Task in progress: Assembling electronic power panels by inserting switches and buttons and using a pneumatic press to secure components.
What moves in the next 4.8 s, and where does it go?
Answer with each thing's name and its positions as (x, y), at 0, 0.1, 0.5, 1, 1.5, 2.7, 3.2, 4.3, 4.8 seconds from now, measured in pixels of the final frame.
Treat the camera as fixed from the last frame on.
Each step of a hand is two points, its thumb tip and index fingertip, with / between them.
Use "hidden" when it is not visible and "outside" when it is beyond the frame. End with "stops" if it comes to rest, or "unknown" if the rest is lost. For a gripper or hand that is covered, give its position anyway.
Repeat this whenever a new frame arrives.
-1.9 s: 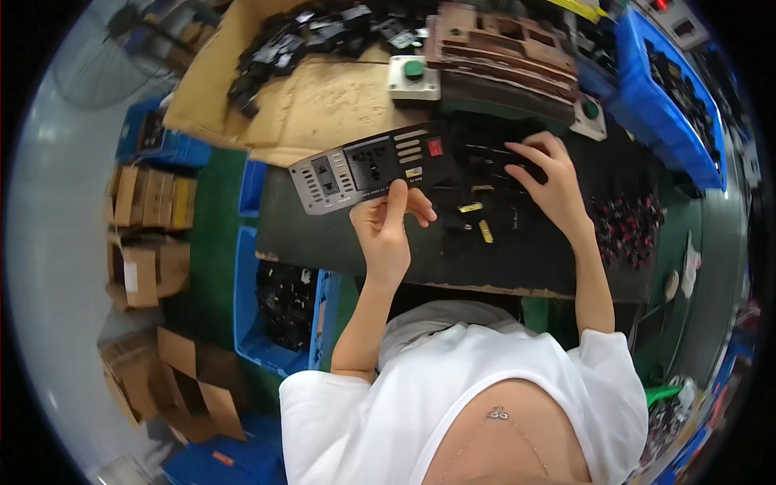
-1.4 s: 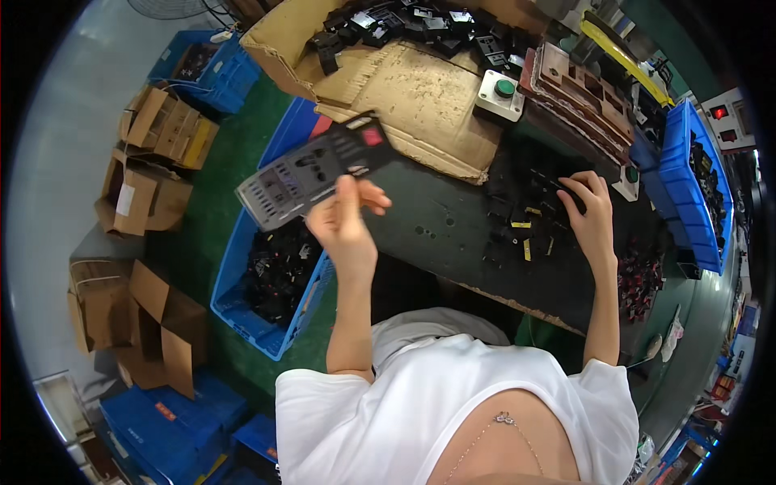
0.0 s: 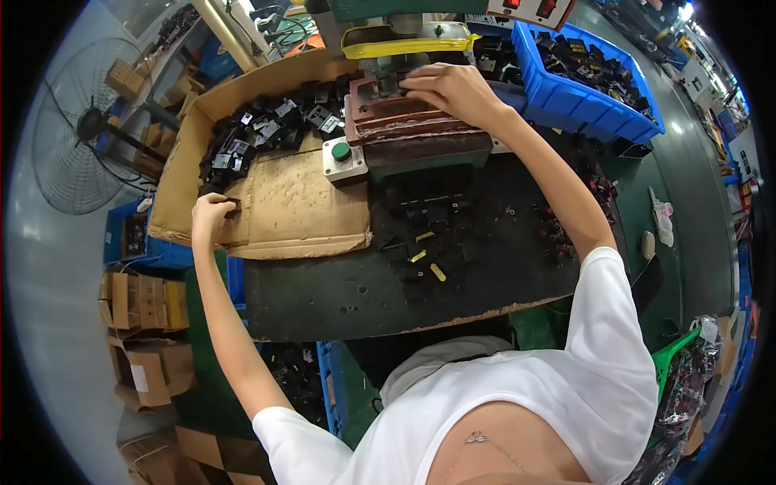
black square power socket: (232, 206) (231, 210) (253, 160) (342, 91) (403, 78) (412, 82) stops
small black fuse holder: hidden hidden hidden hidden hidden hidden hidden (410, 102) (377, 84)
left hand: (229, 204)/(223, 202) (228, 208)/(222, 203) (248, 170)/(249, 156) (328, 106)/(336, 81) (401, 88)/(395, 59) (397, 97)/(401, 78) (469, 254)/(474, 230) (396, 115)/(389, 90) (362, 90)/(365, 75)
right hand: (419, 92)/(408, 80) (411, 99)/(408, 84) (464, 102)/(457, 75) (436, 111)/(428, 92) (479, 113)/(480, 84) (554, 171)/(554, 163) (545, 190)/(545, 178) (549, 188)/(549, 164) (540, 189)/(540, 169)

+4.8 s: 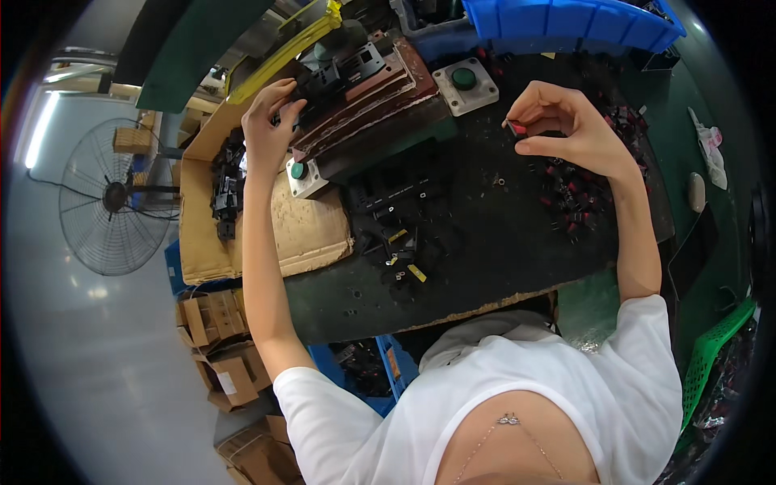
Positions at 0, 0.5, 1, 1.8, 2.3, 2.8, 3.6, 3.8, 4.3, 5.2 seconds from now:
black slotted faceplate: (339, 76) (339, 76) (339, 76) (339, 76) (339, 76) (339, 76) (339, 76) (339, 76) (336, 78) (347, 158)
black square power socket: (331, 74) (331, 74) (331, 74) (331, 74) (331, 74) (331, 74) (331, 76) (331, 77) (331, 78) (337, 167)
small black fuse holder: (299, 93) (305, 93) (304, 98) (304, 98) (304, 98) (304, 98) (304, 97) (304, 97) (303, 97) (309, 180)
red rocker switch: (515, 129) (510, 132) (507, 139) (442, 97) (376, 44) (374, 44) hidden hidden hidden hidden
left hand: (297, 100)/(292, 84) (298, 104)/(297, 89) (272, 113)/(266, 93) (312, 186)/(295, 165) (315, 185)/(296, 161) (320, 184)/(298, 162) (315, 180)/(302, 165) (306, 181)/(292, 165) (313, 183)/(299, 167) (324, 183)/(323, 175)
right hand: (522, 152)/(516, 125) (515, 155)/(511, 129) (512, 160)/(508, 136) (456, 108)/(454, 92) (388, 44)/(386, 33) (398, 26)/(389, 19) (482, 77)/(507, 71) (483, 88)/(508, 84) (365, 92)/(336, 60) (363, 178)/(306, 162)

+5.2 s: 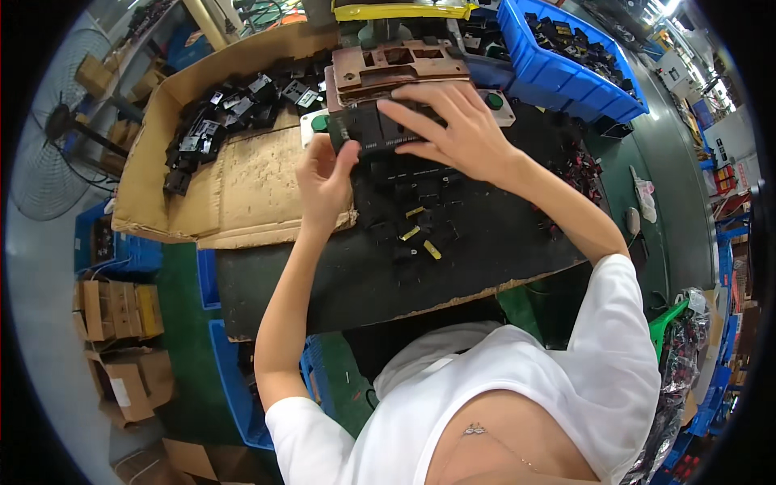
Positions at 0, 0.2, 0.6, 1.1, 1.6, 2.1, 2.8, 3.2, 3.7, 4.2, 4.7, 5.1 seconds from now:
black slotted faceplate: (394, 124) (393, 139) (397, 145) (399, 141) (404, 162) (403, 165) (420, 160) (416, 160) (414, 153) (402, 165) (395, 162) (197, 269)
black square power socket: (390, 125) (390, 136) (396, 134) (396, 128) (405, 143) (405, 144) (422, 153) (420, 154) (417, 145) (404, 158) (401, 158) (197, 272)
small black fuse holder: (360, 126) (360, 136) (367, 141) (355, 145) (358, 168) (356, 168) (379, 158) (375, 158) (377, 141) (366, 156) (357, 157) hidden
red rocker switch: hidden hidden hidden (431, 122) (448, 139) (452, 145) (463, 151) (460, 153) (459, 153) (447, 166) (447, 160) (223, 234)
left hand: (352, 143)/(350, 137) (368, 155)/(363, 148) (369, 161)/(359, 159) (350, 166)/(339, 159) (355, 177)/(350, 168) (354, 178)/(347, 174) (343, 172)/(364, 182) (343, 177)/(365, 192) (359, 168)/(372, 189) (397, 179)/(406, 195) (399, 180)/(402, 187) (211, 310)/(226, 286)
right hand: (407, 145)/(383, 101) (400, 161)/(381, 118) (388, 155)/(392, 115) (460, 149)/(457, 131) (459, 150)/(462, 138) (462, 154)/(466, 143) (467, 141)/(475, 159) (464, 144)/(469, 163) (469, 142)/(473, 154) (458, 156)/(462, 169) (471, 141)/(469, 171) (464, 152)/(460, 178)

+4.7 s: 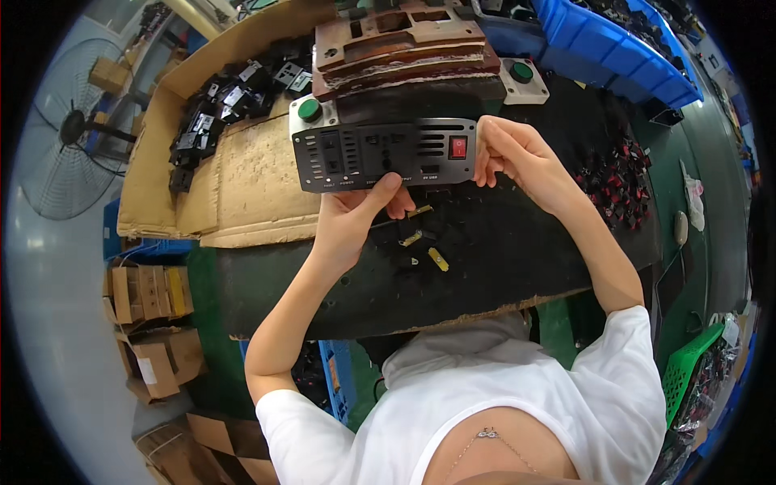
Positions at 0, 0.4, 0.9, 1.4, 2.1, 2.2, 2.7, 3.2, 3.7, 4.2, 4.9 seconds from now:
black slotted faceplate: (386, 154) (168, 288) hidden hidden hidden hidden hidden hidden hidden hidden hidden
black square power socket: (386, 150) (166, 292) hidden hidden hidden hidden hidden hidden hidden hidden hidden
red rocker switch: (457, 147) (171, 262) hidden hidden hidden hidden hidden hidden hidden hidden hidden
black slotted faceplate: hidden (418, 154) (421, 150) (409, 137) (372, 30) (382, 27) (396, 25) stops
black square power socket: hidden hidden hidden hidden (248, 103) (252, 105) (235, 110) (342, 28) (381, 19) (382, 20) (389, 19)
left hand: (393, 175)/(399, 182) (182, 329)/(195, 306) (168, 258)/(171, 245) (238, 82)/(229, 99) (246, 90)/(240, 95) (251, 92)/(243, 96) (249, 103)/(230, 107) (334, 38)/(323, 16) (379, 24)/(377, 1) (369, 21)/(368, 7) (328, 136)/(330, 97)
right hand: (485, 122)/(484, 161) (477, 137)/(475, 169) (453, 163)/(446, 142) (445, 148)/(440, 135) (405, 28)/(395, 20) (409, 28)/(405, 20) (588, 72)/(582, 65) (607, 90)/(604, 84) (602, 95)/(599, 86) (582, 99)/(580, 87) (508, 42)/(485, 47)

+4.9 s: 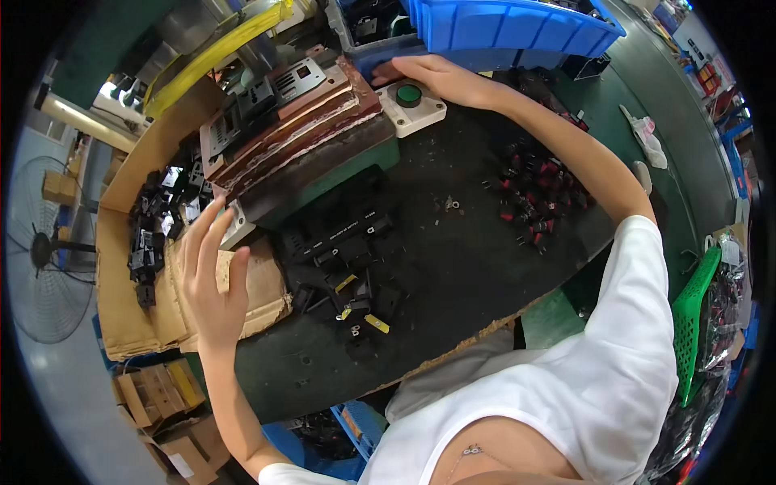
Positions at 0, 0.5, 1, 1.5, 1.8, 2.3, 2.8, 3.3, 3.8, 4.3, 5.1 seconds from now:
bunch of red rocker switches: hidden hidden hidden hidden hidden (464, 104) (466, 110) (478, 118) (479, 127) (474, 126) (472, 123)
left hand: (239, 241)/(226, 206) (230, 266)/(209, 237) (243, 274)/(225, 247) (258, 281)/(244, 251) (255, 281)/(240, 250) (252, 277)/(237, 248) (261, 276)/(249, 249) (260, 276)/(250, 247) (266, 278)/(257, 251) (264, 277)/(258, 250) (255, 267)/(250, 242)
right hand: (393, 62)/(375, 75) (391, 73)/(404, 84) (401, 72)/(399, 63) (396, 62)/(407, 84) (407, 58)/(417, 74) (446, 69)/(441, 69) (396, 68)/(411, 86) (457, 74)/(459, 73) (388, 55)/(383, 75) (422, 66)/(430, 68) (452, 65)/(458, 76)

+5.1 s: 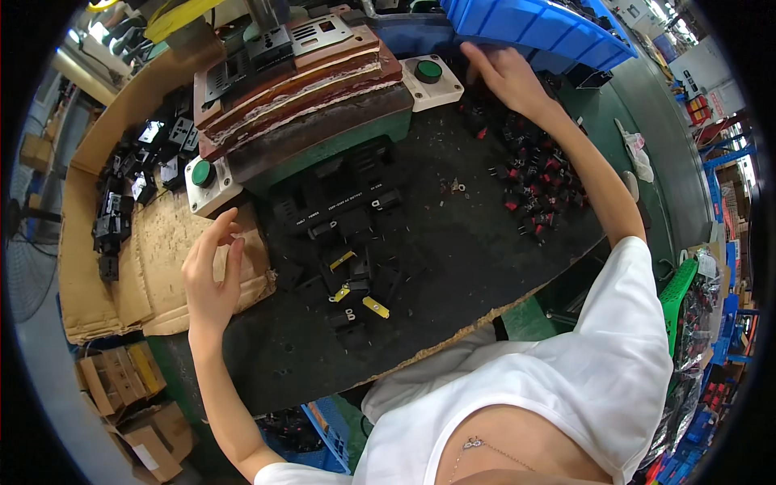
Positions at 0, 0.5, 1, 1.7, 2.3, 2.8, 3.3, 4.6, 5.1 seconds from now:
bunch of red rocker switches: (479, 112) (485, 118) (486, 112) (488, 110) (493, 116) (494, 118) (499, 112) (499, 112) (488, 117)
left hand: (234, 240)/(231, 210) (230, 239)/(226, 211) (210, 239)/(209, 210) (222, 246)/(222, 220) (201, 250)/(201, 228) (156, 259)/(146, 244) (144, 264)/(138, 247) (164, 269)/(159, 245) (176, 264)/(175, 241)
right hand: (467, 53)/(467, 65) (401, 31)/(392, 58) (457, 57)/(453, 58) (479, 74)/(481, 73) (509, 76)/(506, 65) (507, 95)/(500, 87) (544, 79)/(541, 71) (524, 74)/(519, 63) (489, 92)/(475, 66)

